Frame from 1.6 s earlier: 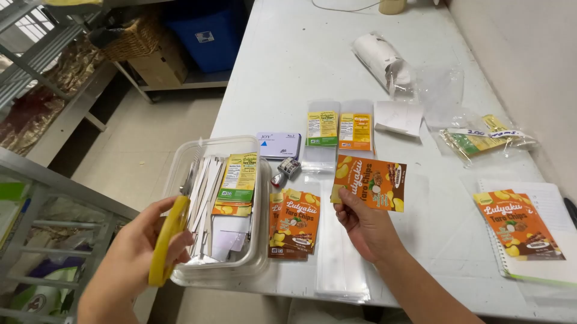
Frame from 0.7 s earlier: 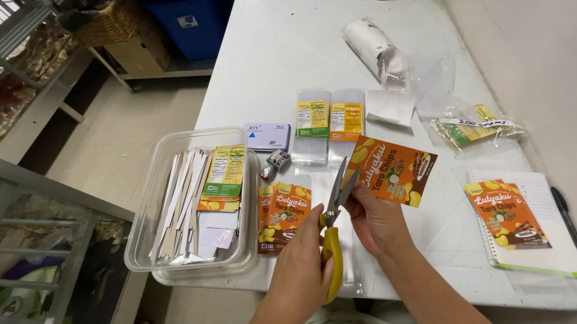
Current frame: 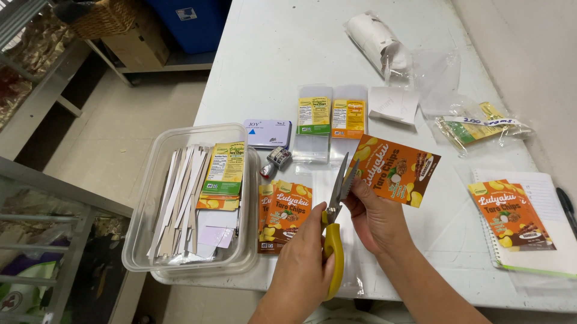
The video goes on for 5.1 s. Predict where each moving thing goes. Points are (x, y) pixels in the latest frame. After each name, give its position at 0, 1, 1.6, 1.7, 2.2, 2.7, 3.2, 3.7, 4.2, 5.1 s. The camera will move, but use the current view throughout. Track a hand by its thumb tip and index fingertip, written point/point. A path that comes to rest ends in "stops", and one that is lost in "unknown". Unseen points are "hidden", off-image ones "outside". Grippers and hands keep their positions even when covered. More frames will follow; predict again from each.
orange taro chips label: (396, 170) (395, 171) (394, 172) (394, 172) (395, 171) (395, 172) (393, 172) (394, 173) (394, 174) (387, 179)

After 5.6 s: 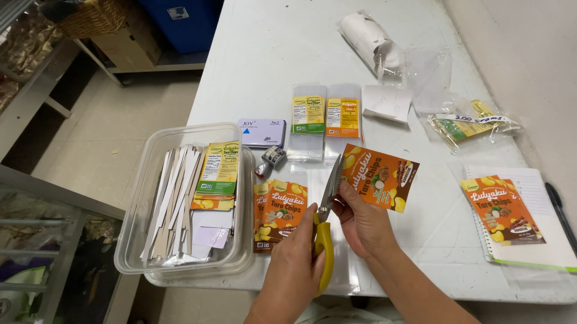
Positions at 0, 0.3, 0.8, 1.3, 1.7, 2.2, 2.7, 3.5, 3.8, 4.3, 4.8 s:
yellow-handled scissors: (323, 223) (323, 224) (321, 222) (312, 219) (194, 203) (209, 197) (286, 197) (275, 166) (276, 160) (284, 171) (284, 171)
orange taro chips label: (378, 177) (377, 178) (368, 184) (360, 185) (345, 192) (368, 198) (431, 192) (455, 197) (436, 204) (319, 182) (382, 228)
left hand: (322, 253)/(313, 205) (322, 255)/(315, 207) (320, 252)/(311, 204) (313, 250)/(306, 205) (201, 214)/(179, 196) (208, 213)/(195, 196) (285, 221)/(278, 194) (271, 186)/(273, 170) (288, 190)/(287, 168) (297, 201)/(295, 196) (367, 208)/(368, 196)
right hand: (343, 184)/(348, 169) (343, 184)/(347, 170) (333, 192)/(339, 174) (325, 194)/(329, 176) (324, 202)/(321, 194) (346, 212)/(349, 193) (405, 197)/(404, 185) (448, 197)/(421, 192) (425, 204)/(411, 190) (372, 251)/(378, 214) (412, 227)/(402, 194)

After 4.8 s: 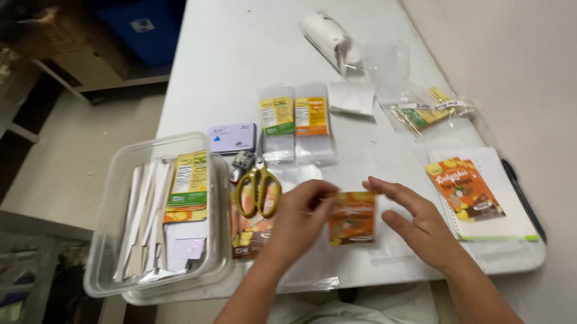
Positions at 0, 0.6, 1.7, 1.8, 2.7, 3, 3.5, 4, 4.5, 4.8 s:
orange taro chips label: (352, 218) (369, 198) (365, 192) (365, 192) (363, 194) (363, 192) (364, 196) stops
left hand: (337, 200)/(336, 188) (350, 174)/(352, 172) (342, 174)/(346, 176) (342, 174)/(346, 177) (341, 177)/(340, 177) (340, 176)/(341, 176) (342, 178)/(345, 179) (342, 179)/(344, 182) (340, 190)/(342, 190) (339, 188)/(341, 190)
right hand: (380, 213)/(368, 182) (350, 178)/(356, 171) (352, 178)/(355, 175) (351, 179)/(354, 176) (348, 184)/(350, 178) (348, 183)/(350, 177) (347, 183)/(349, 178) (347, 186)/(350, 180) (348, 196)/(349, 188) (345, 194)/(348, 181)

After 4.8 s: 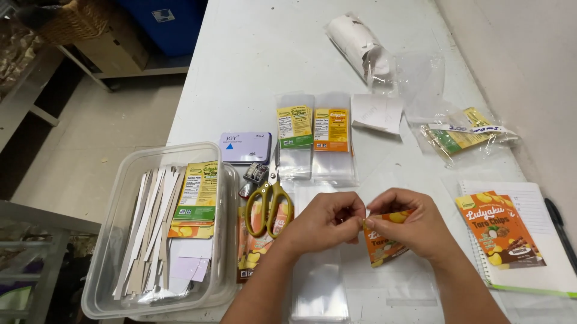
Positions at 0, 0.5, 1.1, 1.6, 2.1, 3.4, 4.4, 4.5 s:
orange taro chips label: (388, 238) (356, 199) (354, 181) (351, 176) (369, 176) (402, 220) (400, 227) (400, 227)
white label backing paper: hidden (347, 192) (359, 179) (367, 180) (379, 181) hidden hidden hidden
left hand: (360, 223)/(361, 226) (371, 224)/(372, 216) (351, 196)/(355, 197) (345, 185)/(342, 188) (358, 196)/(362, 179) (376, 217)/(381, 215) (381, 239)/(383, 222) (382, 240)/(383, 222)
right hand: (365, 227)/(368, 212) (361, 215)/(370, 193) (374, 196)/(371, 185) (379, 193)/(371, 183) (386, 193)/(376, 174) (407, 225)/(417, 216) (407, 239)/(409, 220) (407, 239)/(410, 220)

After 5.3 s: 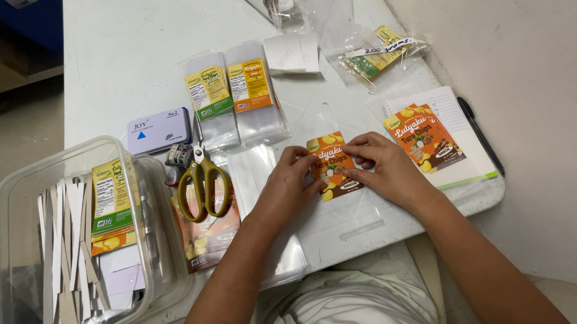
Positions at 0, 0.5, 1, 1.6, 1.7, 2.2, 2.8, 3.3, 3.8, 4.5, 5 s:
white label backing paper: hidden hidden hidden hidden hidden hidden hidden hidden (338, 151) (354, 147) (297, 53)
left hand: (321, 182)/(316, 159) (322, 184)/(317, 161) (323, 183)/(317, 159) (325, 185)/(317, 159) (325, 184)/(318, 159) (324, 185)/(317, 161) (325, 188)/(315, 169) (337, 208)/(335, 190) (320, 175)/(318, 174) (316, 136)/(330, 134) (284, 64)/(282, 40)
right hand: (346, 173)/(343, 149) (346, 175)/(342, 151) (347, 174)/(342, 151) (347, 175)/(342, 151) (346, 175)/(343, 152) (340, 159)/(342, 152) (314, 153)/(318, 146) (323, 157)/(322, 144) (321, 155)/(322, 144) (320, 180)/(313, 160) (331, 198)/(335, 131)

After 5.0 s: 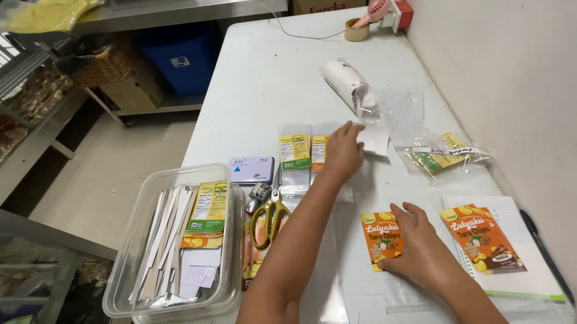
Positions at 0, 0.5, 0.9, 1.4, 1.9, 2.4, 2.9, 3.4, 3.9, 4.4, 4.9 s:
yellow-handled scissors: (272, 206) (272, 206) (272, 206) (272, 206) (272, 206) (272, 206) (272, 206) (272, 206) (272, 206) (271, 207) (274, 180)
orange taro chips label: (384, 240) (381, 240) (377, 238) (465, 210) (468, 218) (480, 224) stops
clear plastic bag: (393, 256) (390, 257) (390, 255) (470, 225) (475, 237) (487, 240) stops
clear plastic bag: hidden hidden hidden hidden hidden (318, 259) (319, 262) (353, 258) (386, 269) stops
left hand: (360, 144)/(363, 127) (353, 193)/(356, 175) (326, 196)/(330, 184) (319, 193)/(323, 180) (312, 190)/(319, 180) (291, 180)/(296, 172) (289, 182)/(296, 173) (279, 181)/(284, 174) (267, 212)/(272, 197) (271, 231)/(266, 219) (270, 208)/(269, 195)
right hand: (379, 265)/(394, 207) (371, 266)/(387, 205) (370, 266)/(390, 206) (478, 216)/(486, 187) (452, 228)/(481, 205) (333, 271)/(343, 234) (321, 275)/(335, 224) (364, 263)/(370, 230) (369, 262)/(369, 231) (282, 250)/(290, 217) (286, 251)/(293, 232)

